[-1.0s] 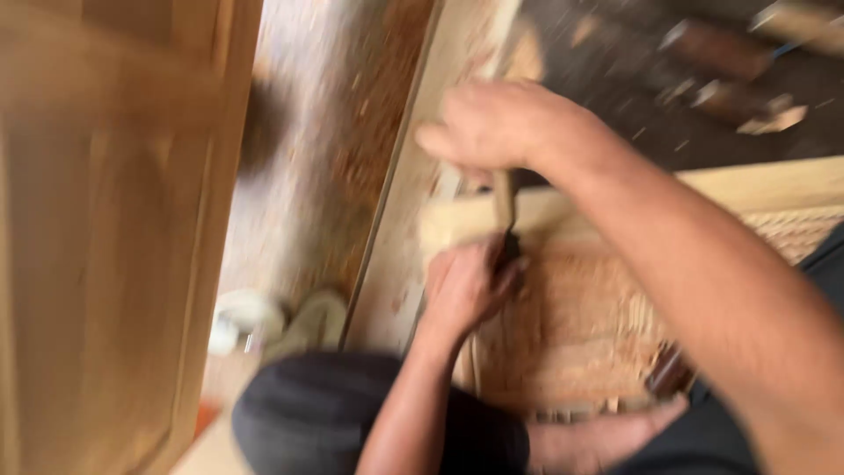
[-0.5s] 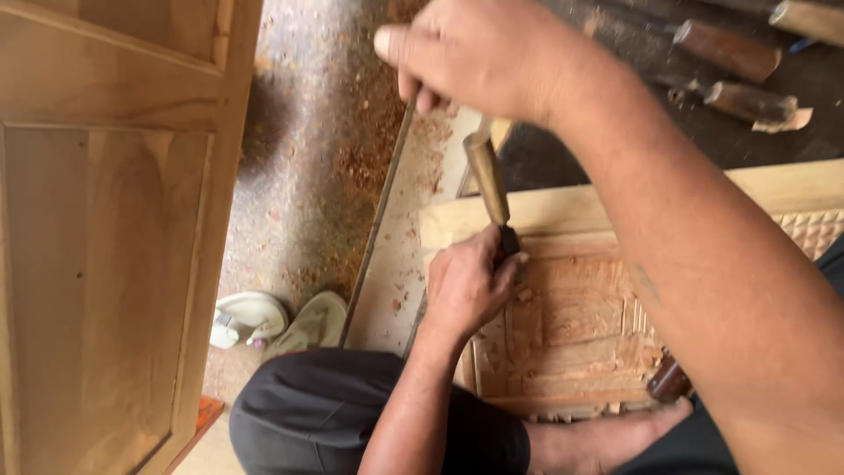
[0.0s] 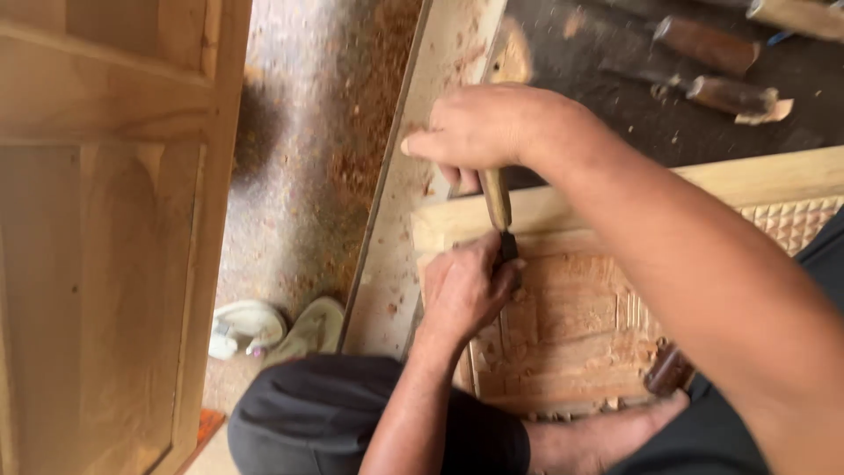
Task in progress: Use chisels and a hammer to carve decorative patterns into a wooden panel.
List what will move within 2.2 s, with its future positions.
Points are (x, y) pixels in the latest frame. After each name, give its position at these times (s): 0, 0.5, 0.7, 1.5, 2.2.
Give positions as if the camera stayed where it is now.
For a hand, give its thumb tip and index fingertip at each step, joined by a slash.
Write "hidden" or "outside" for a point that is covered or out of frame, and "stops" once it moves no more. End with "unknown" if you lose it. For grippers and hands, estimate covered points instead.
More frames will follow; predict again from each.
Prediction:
chisel with light wooden handle: (501, 219) (511, 219) (517, 227) (511, 218) (507, 223)
right hand: (416, 147)/(460, 178) (439, 166)/(461, 194) (446, 108)/(459, 143) (468, 104)/(478, 130) (442, 152)/(474, 184)

